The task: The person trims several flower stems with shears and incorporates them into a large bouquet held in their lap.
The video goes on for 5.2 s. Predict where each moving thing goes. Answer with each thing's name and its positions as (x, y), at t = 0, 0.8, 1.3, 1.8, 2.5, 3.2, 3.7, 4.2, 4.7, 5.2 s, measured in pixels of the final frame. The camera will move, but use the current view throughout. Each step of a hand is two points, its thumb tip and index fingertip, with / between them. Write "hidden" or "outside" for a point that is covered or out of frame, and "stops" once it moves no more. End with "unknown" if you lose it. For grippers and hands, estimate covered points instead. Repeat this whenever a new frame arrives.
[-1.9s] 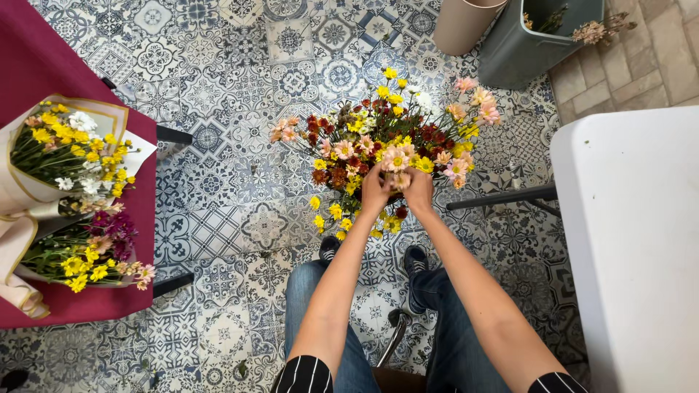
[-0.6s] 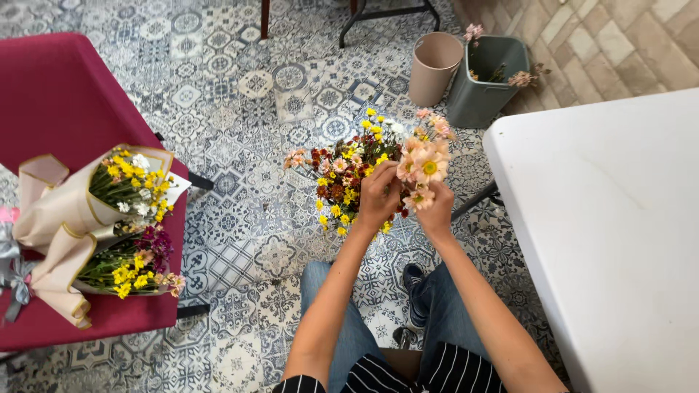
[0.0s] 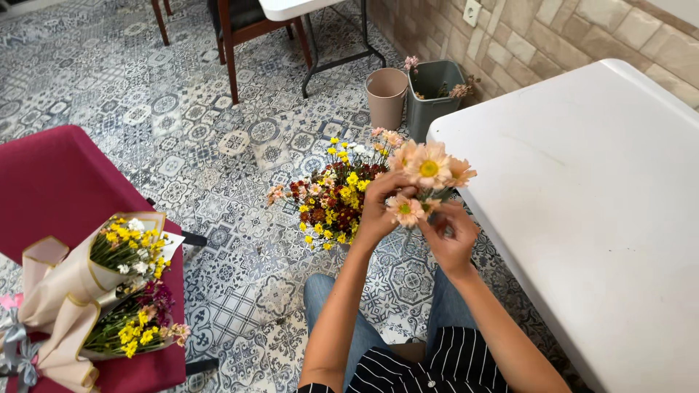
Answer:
peach chrysanthemum stem: (426, 191) (556, 212) (659, 261) (686, 261) (669, 281) (692, 307) (679, 307) (690, 303) (682, 308) (674, 305)
left hand: (419, 188)/(419, 186) (557, 214)/(553, 202) (665, 253)/(667, 242) (663, 216)/(670, 207) (585, 207)/(590, 205) (658, 303)/(677, 292) (652, 290)/(661, 290) (652, 273)/(659, 276) (643, 278)/(653, 281) (642, 272)/(652, 278)
right hand: (418, 215)/(430, 207) (542, 292)/(563, 275) (619, 362)/(632, 350) outside outside outside outside outside outside outside

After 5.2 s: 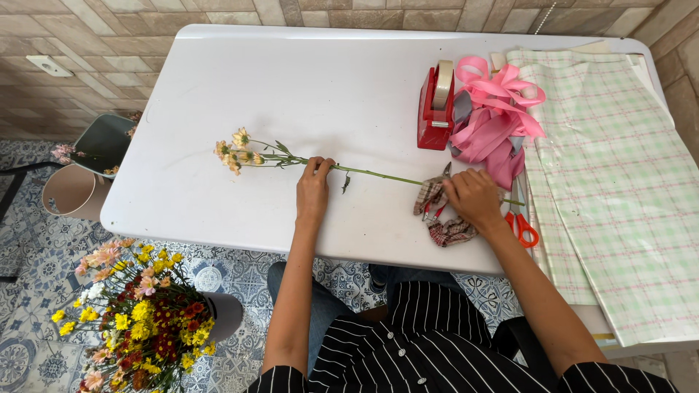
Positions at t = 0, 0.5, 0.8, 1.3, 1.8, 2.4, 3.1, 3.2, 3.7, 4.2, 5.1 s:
peach chrysanthemum stem: (352, 170) (340, 166) (333, 166) (330, 168) (321, 169) (327, 178) (320, 180) stops
red-handled pruning shears: (439, 194) (439, 194) (439, 194) (439, 194) (439, 176) (400, 202) (366, 192) (352, 187) stops
brown plaid cloth: (448, 212) (481, 195) (496, 192) stops
left hand: (325, 167)/(331, 165) (314, 167)/(322, 164) (300, 177)/(313, 161) (308, 171)/(317, 163) (301, 172)/(310, 166) (307, 179)/(316, 173) (364, 189)/(368, 164) (355, 187)/(356, 162) (370, 198)/(354, 164) (369, 190)/(354, 171) (365, 189)/(352, 176)
right hand: (443, 181)/(456, 186) (523, 149)/(517, 168) (560, 147)/(551, 169) (411, 190)/(435, 183) (424, 195)/(442, 179) (421, 204)/(413, 202) (399, 177)/(376, 185) (403, 183)/(383, 179) (394, 200)/(392, 182) (386, 198)/(389, 187) (391, 192)/(387, 188)

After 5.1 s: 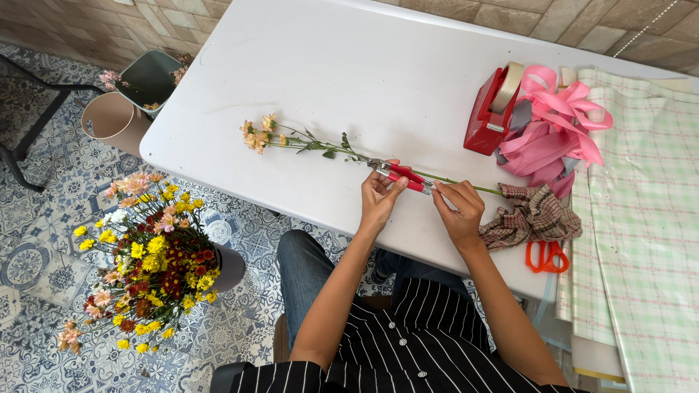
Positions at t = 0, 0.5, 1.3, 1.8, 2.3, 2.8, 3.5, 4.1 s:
red-handled pruning shears: (401, 175) (415, 182) (426, 189) (420, 185) (423, 177) (416, 176) (406, 182) (426, 172)
left hand: (408, 178)/(397, 163) (428, 201)/(416, 160) (366, 163)/(364, 156) (372, 160)/(366, 167) (345, 163)/(351, 178) (366, 165)/(353, 161) (372, 164)/(369, 165) (371, 165)/(368, 162)
right hand: (435, 187)/(433, 182) (415, 221)/(437, 159) (417, 213)/(430, 183) (421, 205)/(430, 174) (425, 196)/(432, 166) (415, 196)/(422, 164) (406, 203)/(414, 176) (414, 191)/(425, 165)

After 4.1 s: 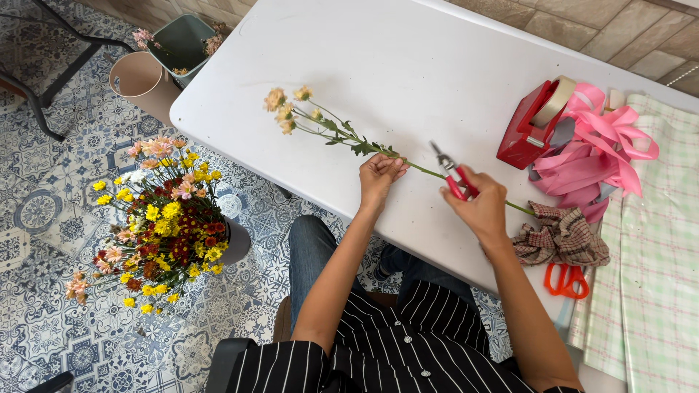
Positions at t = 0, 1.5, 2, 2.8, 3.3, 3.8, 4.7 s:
peach chrysanthemum stem: (391, 155) (385, 151) (396, 142) (376, 115) stops
red-handled pruning shears: (454, 175) (442, 152) stops
left hand: (402, 159)/(400, 156) (391, 158)/(391, 147) (383, 147)/(384, 148) (229, 215)/(232, 211) (172, 287)/(173, 283) (188, 287)/(185, 298) (164, 293)/(169, 294)
right hand: (445, 192)/(461, 167) (448, 190)/(442, 180) (443, 173)/(438, 165) (275, 205)/(269, 204) (196, 267)/(190, 267) (182, 269)/(177, 269) (171, 276)/(170, 276)

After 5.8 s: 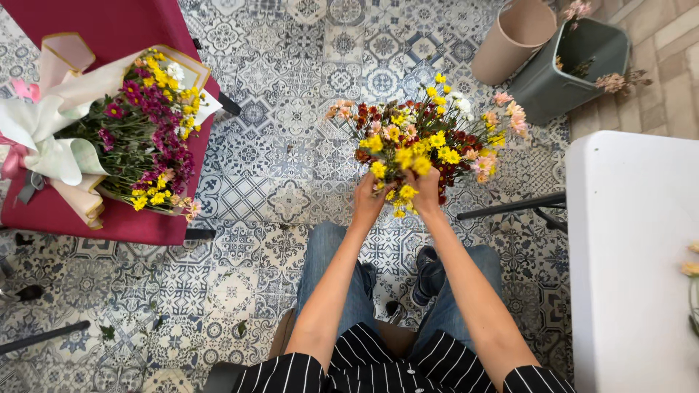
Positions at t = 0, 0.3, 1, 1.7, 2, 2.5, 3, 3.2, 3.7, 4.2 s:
peach chrysanthemum stem: (692, 300) (692, 300) (692, 300) (692, 300) (692, 300) (692, 300) (692, 300) (692, 300) (692, 300) (600, 338)
yellow chrysanthemum stem: (400, 169) (427, 168) (571, 249) outside outside outside outside outside outside outside
left hand: (395, 182)/(384, 180) (413, 179)/(402, 159) (528, 265)/(520, 246) (673, 384)/(681, 370) outside (687, 373)/(674, 370) outside outside outside outside
right hand: (406, 170)/(409, 178) (426, 163)/(431, 173) (554, 263)/(549, 266) outside outside outside outside outside outside outside

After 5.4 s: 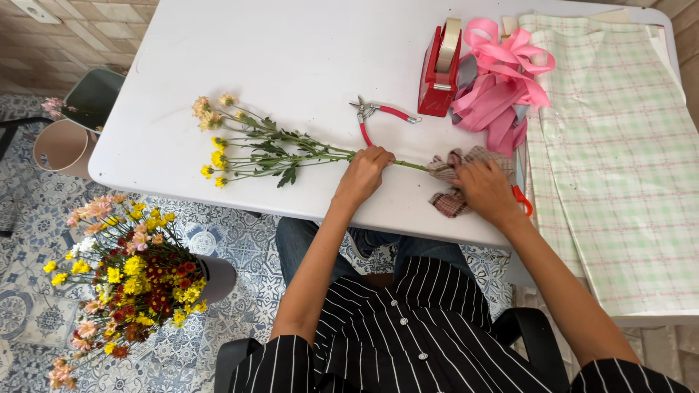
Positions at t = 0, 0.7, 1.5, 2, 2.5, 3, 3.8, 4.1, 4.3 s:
red-handled pruning shears: (375, 116) (375, 116) (375, 116) (375, 116) (375, 116) (371, 113) (505, 197) stops
brown plaid cloth: (461, 178) (479, 170) (457, 178) (477, 162) stops
left hand: (387, 160)/(391, 162) (399, 160)/(400, 162) (406, 162)/(405, 168) (378, 151)/(385, 150) (369, 154)/(374, 157) (373, 157)/(374, 157) (366, 146)/(372, 148) stops
right hand: (450, 179)/(460, 173) (517, 127)/(511, 134) (437, 147)/(435, 148) (523, 164)/(517, 167) (429, 130)/(425, 125) (371, 147)/(381, 109) (486, 213)/(502, 194) (496, 216)/(501, 208) (492, 213)/(497, 206)

